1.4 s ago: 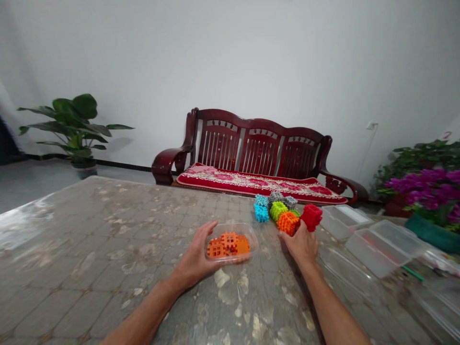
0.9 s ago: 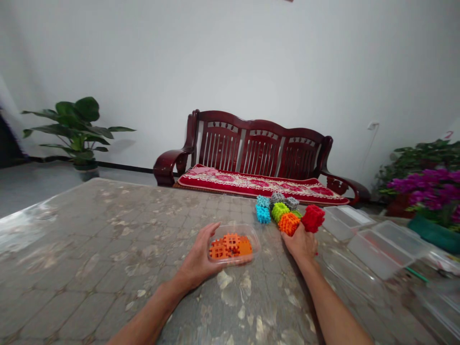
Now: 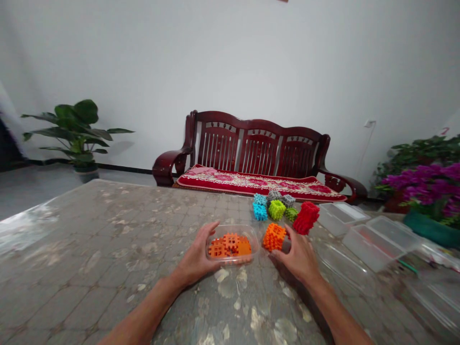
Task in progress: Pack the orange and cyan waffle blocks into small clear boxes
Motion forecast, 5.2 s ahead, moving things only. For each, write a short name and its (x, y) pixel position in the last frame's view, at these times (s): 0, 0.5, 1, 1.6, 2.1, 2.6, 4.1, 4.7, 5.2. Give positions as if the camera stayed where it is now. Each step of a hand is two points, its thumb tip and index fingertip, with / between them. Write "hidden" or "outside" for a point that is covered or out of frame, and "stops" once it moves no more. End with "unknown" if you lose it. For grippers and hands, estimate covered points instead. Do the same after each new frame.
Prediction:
orange waffle block: hidden (277, 230) (230, 242) (228, 247) hidden hidden hidden hidden hidden
orange waffle block: hidden hidden hidden hidden (276, 231) (255, 237) hidden hidden hidden
orange waffle block: hidden hidden hidden hidden hidden hidden (275, 233) (241, 238) (223, 249)
left hand: (227, 259)/(219, 224) (228, 265)/(221, 225) (231, 269)/(220, 222) stops
right hand: (276, 247)/(285, 227) (280, 236)/(287, 218) (235, 251)/(229, 230) (237, 245)/(228, 244) (277, 237)/(274, 222) (258, 244)/(249, 228) (277, 238)/(272, 221) (243, 247)/(237, 230) (232, 251)/(222, 249)

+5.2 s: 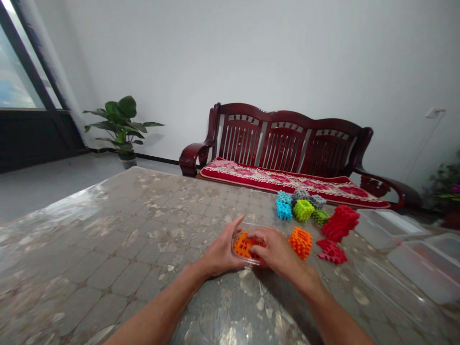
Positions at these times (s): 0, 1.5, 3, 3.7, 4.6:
orange waffle block: hidden hidden (300, 236) (265, 243) hidden
left hand: (254, 266)/(242, 217) (252, 266)/(243, 218) (243, 251)/(249, 228) stops
right hand: (255, 248)/(245, 244) (267, 242)/(254, 228) (311, 247)/(300, 231) (277, 244)/(265, 231) (308, 247)/(298, 228)

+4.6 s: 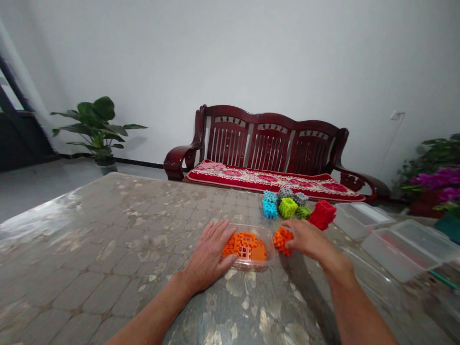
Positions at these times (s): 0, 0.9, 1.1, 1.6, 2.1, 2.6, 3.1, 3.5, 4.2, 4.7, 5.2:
orange waffle block: (285, 234) (266, 243) (263, 247) (258, 249) (252, 248) hidden hidden hidden hidden hidden hidden
orange waffle block: hidden hidden hidden hidden hidden hidden (285, 236) (270, 234) (253, 248) hidden hidden
orange waffle block: hidden hidden hidden hidden hidden hidden hidden hidden hidden (284, 237) (277, 229)
left hand: (230, 254)/(236, 230) (230, 256)/(236, 230) (231, 255)/(236, 230) (230, 255)/(236, 229) (231, 255)/(238, 233) (231, 255)/(240, 240) (230, 255)/(237, 232) (234, 259)/(237, 230) (236, 260)/(237, 232) (235, 261)/(239, 238) (236, 262)/(239, 237)
right hand: (292, 243)/(282, 226) (276, 255)/(261, 234) (273, 253)/(259, 240) (271, 251)/(256, 246) (262, 244)/(250, 246) (278, 233)/(267, 229) (293, 244)/(282, 229) (275, 245)/(263, 227) (264, 252)/(249, 247) (291, 245)/(282, 227) (280, 238)/(273, 225)

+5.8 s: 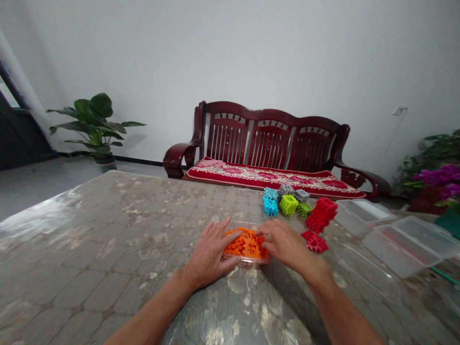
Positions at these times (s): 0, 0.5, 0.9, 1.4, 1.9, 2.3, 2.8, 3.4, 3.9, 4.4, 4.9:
orange waffle block: hidden hidden (284, 234) (282, 228) (261, 243) hidden hidden hidden hidden hidden hidden
orange waffle block: hidden hidden hidden hidden hidden hidden (285, 234) (264, 230) (256, 240) (258, 241) hidden
left hand: (236, 257)/(240, 234) (237, 258)/(240, 235) (236, 258)/(238, 227) (235, 258)/(238, 227) (235, 258)/(239, 227) (235, 258)/(238, 227) (236, 258)/(239, 230) (235, 258)/(238, 230) (234, 258)/(239, 231) (235, 258)/(239, 231) (237, 256)/(233, 220)
right hand: (268, 243)/(256, 238) (271, 235)/(262, 231) (289, 244)/(283, 223) (290, 238)/(279, 222) (275, 247)/(256, 239) (286, 230)/(273, 218) (292, 244)/(284, 232) (272, 238)/(261, 219) (267, 239)/(257, 241) (270, 239)/(261, 240) (289, 246)/(283, 230)

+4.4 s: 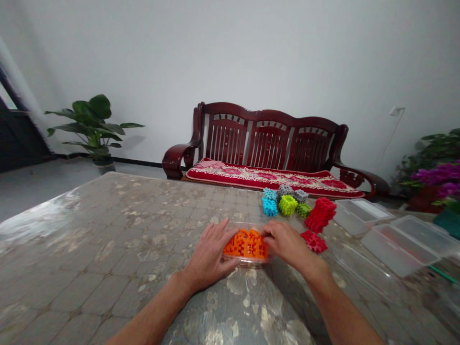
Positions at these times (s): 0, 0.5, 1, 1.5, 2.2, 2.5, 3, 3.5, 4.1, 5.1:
stack of orange waffle blocks: (282, 242) (282, 242) (282, 242) (282, 242) (282, 242) (282, 242) (282, 242) (282, 242) (283, 240) (251, 239)
orange waffle block: hidden (284, 235) (270, 225) (244, 238) hidden hidden hidden hidden hidden hidden
orange waffle block: hidden hidden hidden hidden hidden (282, 235) (250, 232) (234, 240) hidden hidden
left hand: (234, 260)/(238, 232) (236, 257)/(232, 221) (237, 256)/(233, 221) (239, 258)/(233, 222) (235, 257)/(234, 226) (237, 257)/(233, 223) (239, 259)/(232, 220) (235, 261)/(232, 222) (237, 260)/(239, 231) (237, 261)/(237, 227)
right hand: (269, 239)/(260, 241) (288, 246)/(282, 230) (274, 234)/(264, 217) (252, 239)/(243, 237) (289, 238)/(283, 226) (289, 247)/(282, 238) (257, 241)/(245, 225) (242, 244)/(233, 249) (289, 248)/(281, 231) (259, 247)/(244, 236)

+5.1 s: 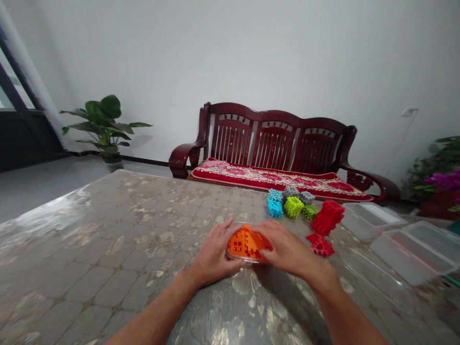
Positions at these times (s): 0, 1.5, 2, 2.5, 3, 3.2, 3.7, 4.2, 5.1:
small clear plastic box: (249, 244) (249, 244) (255, 248) (261, 249) (238, 215) (232, 204) (233, 193) (237, 194) (233, 194)
stack of orange waffle blocks: (257, 240) (253, 240) (251, 239) (253, 239) (235, 210) (230, 200) (231, 190) (236, 191) (233, 190)
left hand: (242, 261)/(243, 227) (244, 259)/(235, 219) (241, 259)/(234, 219) (246, 264)/(245, 217) (228, 224)/(228, 193) (224, 211)/(224, 185) (226, 201)/(227, 177) (233, 203)/(235, 187) (239, 237)/(240, 213)
right hand: (265, 248)/(250, 237) (277, 219)/(272, 216) (278, 237)/(273, 235) (276, 237)/(270, 237) (277, 238)/(270, 235) stops

